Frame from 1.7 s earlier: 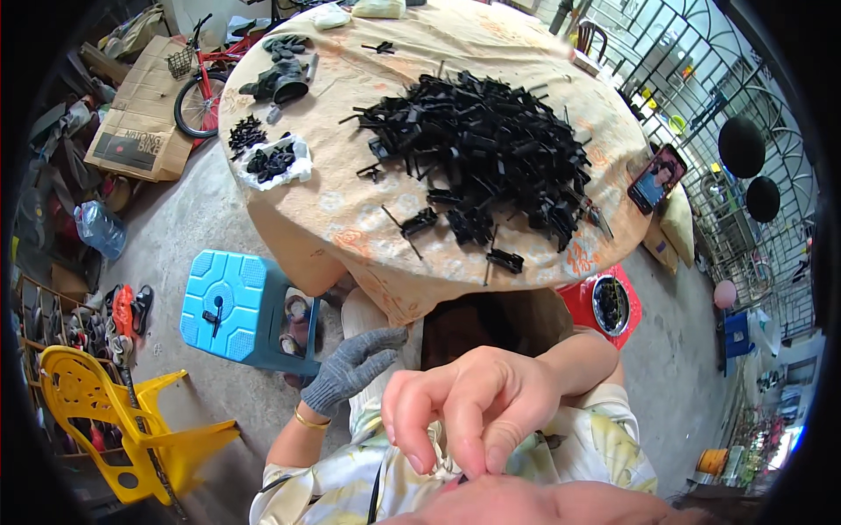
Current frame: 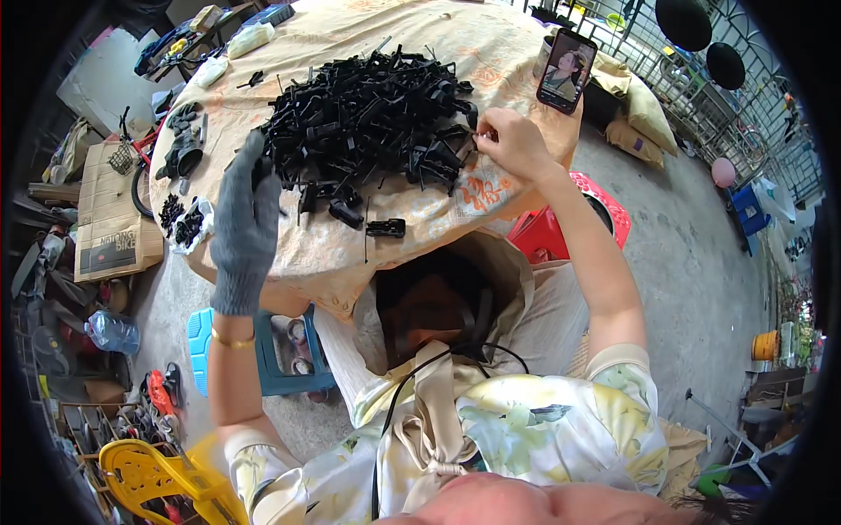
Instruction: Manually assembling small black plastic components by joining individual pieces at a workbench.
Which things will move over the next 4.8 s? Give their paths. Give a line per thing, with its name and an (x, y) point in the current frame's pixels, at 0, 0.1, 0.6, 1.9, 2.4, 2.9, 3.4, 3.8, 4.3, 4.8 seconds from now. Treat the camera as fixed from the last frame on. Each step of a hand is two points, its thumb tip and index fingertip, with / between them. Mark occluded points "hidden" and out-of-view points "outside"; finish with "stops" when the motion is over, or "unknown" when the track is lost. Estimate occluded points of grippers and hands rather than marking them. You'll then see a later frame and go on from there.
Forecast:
metal trimming tool with blue handle: (473, 136) (488, 107) (520, 197) (427, 278) (430, 285) (433, 295) (437, 308) (438, 306) (450, 319) (464, 311)
black plastic part: (385, 228) (385, 228) (386, 198) (440, 296) (433, 297) (426, 298) (420, 299) (423, 302) (437, 313) (441, 304)
left hand: (273, 182)/(262, 146) (296, 136)/(290, 105) (396, 213)/(401, 175) (435, 294)/(432, 260) (469, 290)/(471, 265) (477, 314)/(464, 263) (427, 310)/(420, 280) (432, 314)/(426, 290) (429, 321)/(424, 288) (440, 322)/(441, 286)
right hand: (479, 134)/(486, 130) (484, 107)/(490, 110) (521, 165)/(501, 170) (426, 285)/(428, 287) (468, 313)/(476, 309) (455, 299)/(460, 301) (440, 306)/(436, 308) (440, 308)/(438, 310) (442, 331)/(443, 321) (445, 324)/(455, 317)

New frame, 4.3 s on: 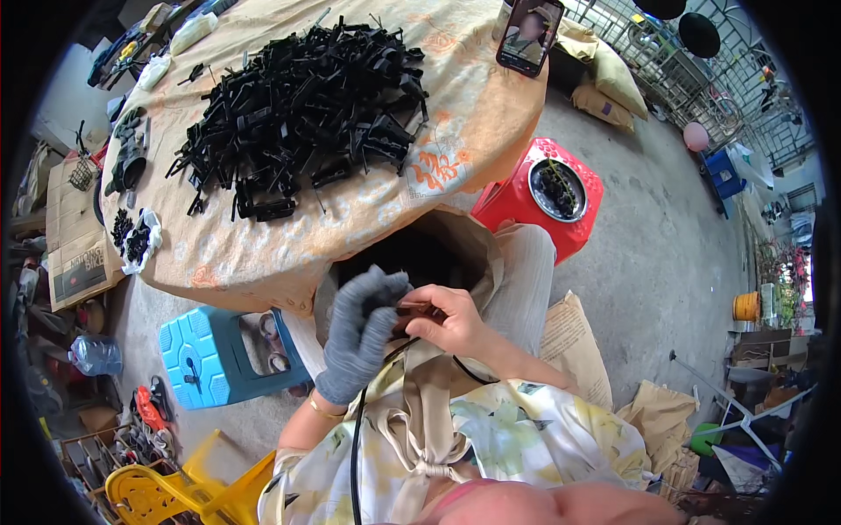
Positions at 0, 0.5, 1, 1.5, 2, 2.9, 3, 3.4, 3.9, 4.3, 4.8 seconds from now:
metal trimming tool with blue handle: (414, 306) (428, 297) (405, 303) (405, 301) (406, 139) (425, 270) (427, 277) (421, 280) (412, 284) (405, 287) (398, 298)
black plastic part: (389, 144) (389, 144) (389, 144) (389, 144) (390, 146) (394, 278) (401, 286) (403, 318) (408, 328) (380, 288) (379, 299)
left hand: (389, 313)/(381, 276) (403, 312)/(401, 271) (406, 314)/(397, 275) (401, 310)/(396, 286) (379, 293)/(384, 268) (370, 279)/(368, 247) (380, 285)/(374, 252) (392, 337)/(406, 281) (399, 352)/(412, 294) (402, 306)/(386, 257) (398, 308)/(390, 276)
right hand: (406, 320)/(406, 309) (409, 313)/(419, 304) (409, 302)/(405, 305) (407, 299)/(403, 302) (403, 159)/(410, 134) (422, 280)/(420, 258) (428, 287)/(421, 270) (421, 313)/(405, 303) (416, 324)/(392, 315) (417, 288)/(408, 282) (405, 298)/(398, 297)

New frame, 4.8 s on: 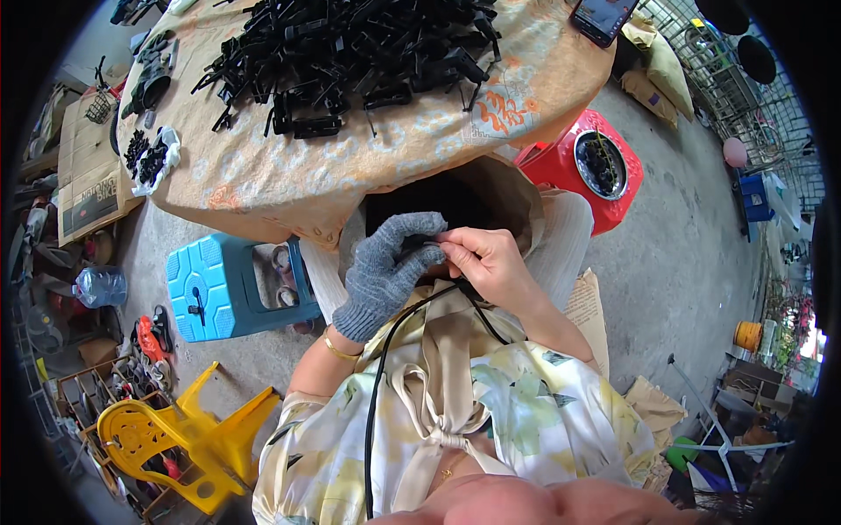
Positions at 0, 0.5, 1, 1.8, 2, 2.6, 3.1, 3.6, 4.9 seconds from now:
metal trimming tool with blue handle: (436, 244) (465, 238) (476, 238) (442, 251) (443, 254) (485, 72) (446, 225) (527, 312) hidden
black plastic part: (418, 243) (425, 233) (454, 259) (425, 249) (424, 261) hidden hidden hidden hidden
black plastic part: (467, 66) (467, 66) (467, 66) (467, 66) (467, 66) (460, 66) (426, 193) (383, 229) (397, 229)
left hand: (435, 255)/(431, 219) (438, 254)/(426, 203) (439, 275)/(444, 238) (436, 262)/(432, 231) (437, 260)/(436, 237) (424, 247)/(414, 197) (444, 266)/(389, 173) (393, 279)/(376, 203) (404, 267)/(385, 201)
right hand: (445, 246)/(436, 243) (445, 251)/(443, 241) (466, 253)/(465, 237) (449, 250)/(445, 252) (447, 249)/(441, 253) (473, 75)/(488, 64) (440, 213)/(449, 195) (618, 404)/(598, 353) (664, 499)/(622, 462)

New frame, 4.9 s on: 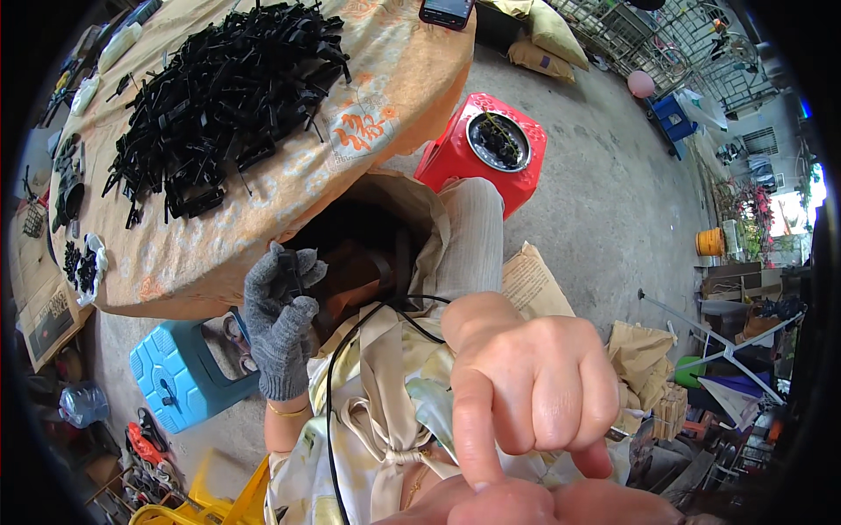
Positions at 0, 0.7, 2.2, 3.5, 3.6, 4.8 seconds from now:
metal trimming tool with blue handle: hidden hidden (352, 252) (336, 269) (335, 269) (358, 270)
black plastic part: (292, 273) (289, 273) (327, 273) (321, 271) (320, 272) (333, 286)
left hand: (309, 305)/(279, 251) (309, 303)/(281, 248) (339, 317)/(321, 258) (339, 281)/(319, 250) (339, 281)/(320, 252) (361, 302)/(339, 253)
right hand: (633, 455)/(571, 428) (611, 428)/(557, 402) (344, 272)/(331, 248) (342, 264)/(341, 264) (342, 264)/(341, 265) (340, 289)/(355, 274)

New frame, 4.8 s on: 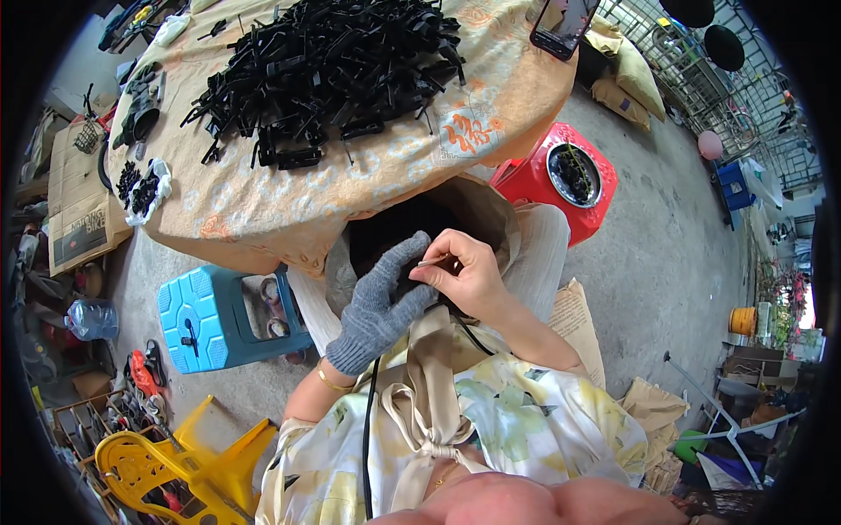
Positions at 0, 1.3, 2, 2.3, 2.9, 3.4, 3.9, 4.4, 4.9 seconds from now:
metal trimming tool with blue handle: (435, 262) (421, 273) (420, 265) (418, 269) (425, 173) (402, 112) (437, 100) (472, 97) (490, 85)
black plastic part: hidden hidden hidden hidden hidden hidden (409, 96) (434, 97) (458, 71)
left hand: (429, 294)/(420, 242) (421, 285)/(419, 246) (412, 278)/(411, 243) (403, 279)/(411, 251) (406, 274)/(412, 256) (395, 269)/(403, 252) (406, 270)/(406, 241) (400, 260)/(388, 218) (412, 264)/(395, 216)
right hand: (413, 276)/(431, 266) (429, 272)/(420, 272) (425, 265)/(414, 268) (425, 268)/(415, 268) (424, 190)/(426, 165) (395, 125)/(411, 110) (424, 105)/(436, 97) (461, 100)/(462, 89) (474, 88)/(470, 80)

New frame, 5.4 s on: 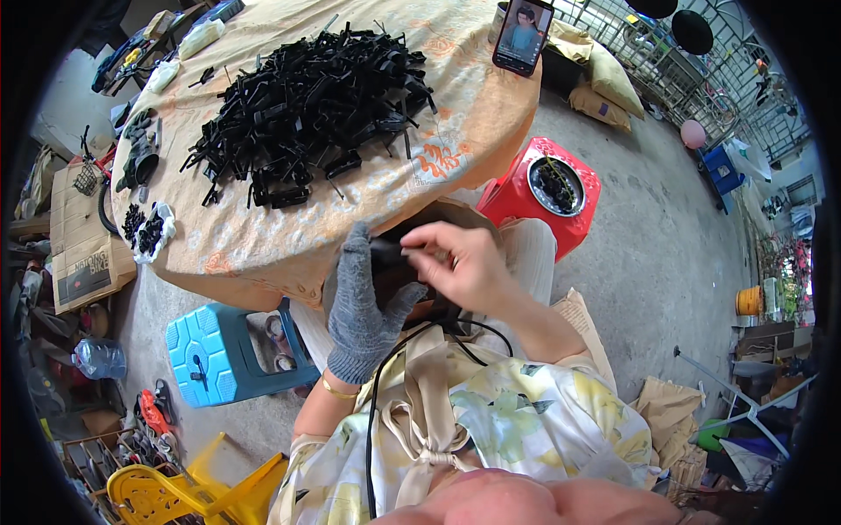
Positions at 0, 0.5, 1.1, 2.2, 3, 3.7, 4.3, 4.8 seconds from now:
metal trimming tool with blue handle: (415, 251) (412, 295) (407, 280) (407, 285) (433, 304) (411, 289) (420, 213) (427, 150)
black plastic part: (385, 252) (394, 289) (390, 278) (391, 288) (392, 289) (400, 286) (396, 306) hidden
left hand: (408, 286)/(360, 235) (419, 313)/(392, 253) (403, 290)/(390, 260) (407, 295)/(397, 265) (368, 289)/(379, 252) (414, 297)/(407, 263) (410, 305)/(406, 280) (392, 294)/(391, 252)
right hand: (418, 255)/(409, 239) (410, 296)/(407, 281) (412, 282)/(409, 280) (415, 286)/(411, 289) (422, 310)/(427, 299) (418, 286)/(412, 291) (413, 295)/(407, 301) (414, 164)/(431, 144)

